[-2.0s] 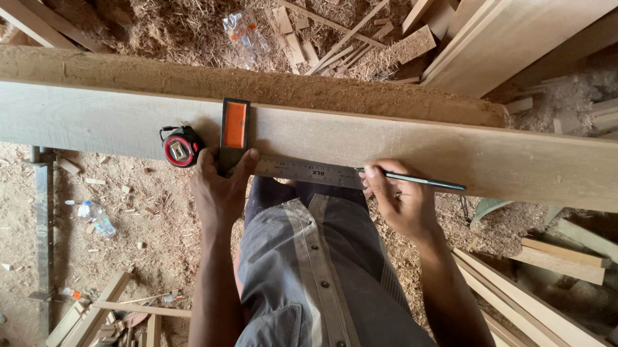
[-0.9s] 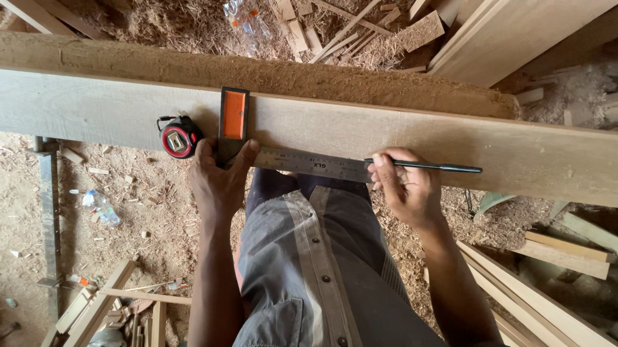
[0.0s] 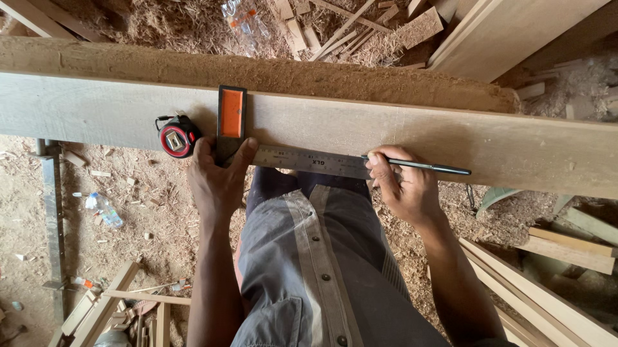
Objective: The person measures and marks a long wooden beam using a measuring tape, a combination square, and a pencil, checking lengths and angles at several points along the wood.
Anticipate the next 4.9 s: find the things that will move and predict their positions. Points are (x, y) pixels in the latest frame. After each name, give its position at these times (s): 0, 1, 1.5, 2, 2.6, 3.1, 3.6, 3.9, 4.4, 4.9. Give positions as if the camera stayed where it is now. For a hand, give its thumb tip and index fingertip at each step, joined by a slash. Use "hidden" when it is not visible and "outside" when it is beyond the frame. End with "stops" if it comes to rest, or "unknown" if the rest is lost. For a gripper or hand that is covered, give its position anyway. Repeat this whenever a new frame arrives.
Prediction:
metal try square with orange and black handle: (267, 156) (266, 155) (266, 157) (261, 154) (339, 157) (320, 120) (313, 75) (322, 103) stops
black marking pen: (417, 165) (414, 166) (424, 161) (443, 203) (364, 183) (364, 251) (396, 211) (421, 204) (395, 200) (360, 172)
left hand: (254, 143)/(230, 150) (254, 142)/(229, 149) (253, 142)/(229, 150) (211, 134)/(228, 146) (322, 216)/(323, 222) (264, 138)/(267, 120) (298, 26)/(287, 14) (319, 63)/(310, 31) stops
right hand: (378, 157)/(375, 153) (374, 161)/(373, 150) (383, 157)/(374, 158) (399, 199)/(393, 202) (342, 191)/(333, 195) (345, 258)/(332, 238) (375, 218)/(369, 202) (397, 207)/(379, 194) (372, 183)/(368, 167) (346, 157)/(350, 142)

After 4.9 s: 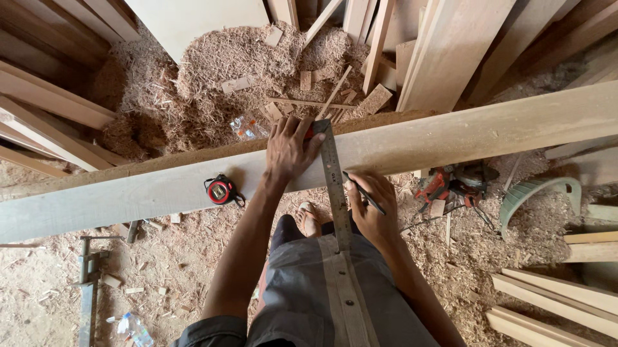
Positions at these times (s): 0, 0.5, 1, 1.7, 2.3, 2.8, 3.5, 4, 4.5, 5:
metal try square with orange and black handle: (330, 159) (331, 159) (335, 159) (337, 159) (337, 158) (337, 156) (357, 152) stops
black marking pen: (365, 194) (378, 192) (384, 191) (374, 185) (380, 189) (384, 204) (411, 197) (396, 191) (399, 197) (408, 196)
left hand: (321, 135)/(311, 123) (323, 135)/(311, 119) (321, 135)/(312, 120) (324, 136)/(314, 120) (325, 134)/(315, 119) (325, 133)/(316, 120) (344, 128)/(334, 115) stops
right hand: (352, 186)/(352, 175) (361, 186)/(360, 185) (368, 184)/(367, 177) (358, 174)/(359, 165) (364, 180)/(364, 173) (368, 193)/(367, 191) (395, 185)/(394, 179) (382, 179)/(383, 171) (384, 184)/(385, 181) (393, 183)/(393, 175)

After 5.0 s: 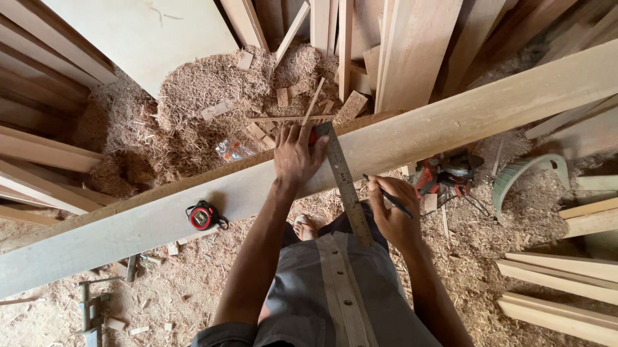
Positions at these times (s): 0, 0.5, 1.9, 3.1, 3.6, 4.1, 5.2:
metal try square with orange and black handle: (337, 161) (340, 162) (331, 172) (339, 165) (345, 162) stops
black marking pen: (389, 197) (378, 198) hidden (407, 239) (432, 229) (408, 206) (392, 185)
left hand: (324, 137)/(312, 128) (327, 141)/(315, 126) (324, 151)/(306, 134) (329, 136)/(308, 124) stops
right hand: (373, 186)/(373, 179) (359, 185)/(360, 180) (338, 179)/(341, 170) (394, 237)/(402, 229) (425, 224)/(422, 214) (394, 194)/(391, 187) (379, 176)/(376, 170)

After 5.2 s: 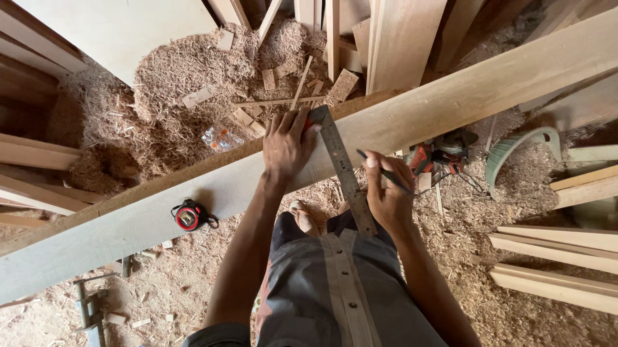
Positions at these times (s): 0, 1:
black marking pen: (384, 173) (349, 190)
left hand: (316, 125)/(305, 109) (308, 140)/(298, 123)
right hand: (371, 164)/(367, 158) (351, 196)/(364, 169)

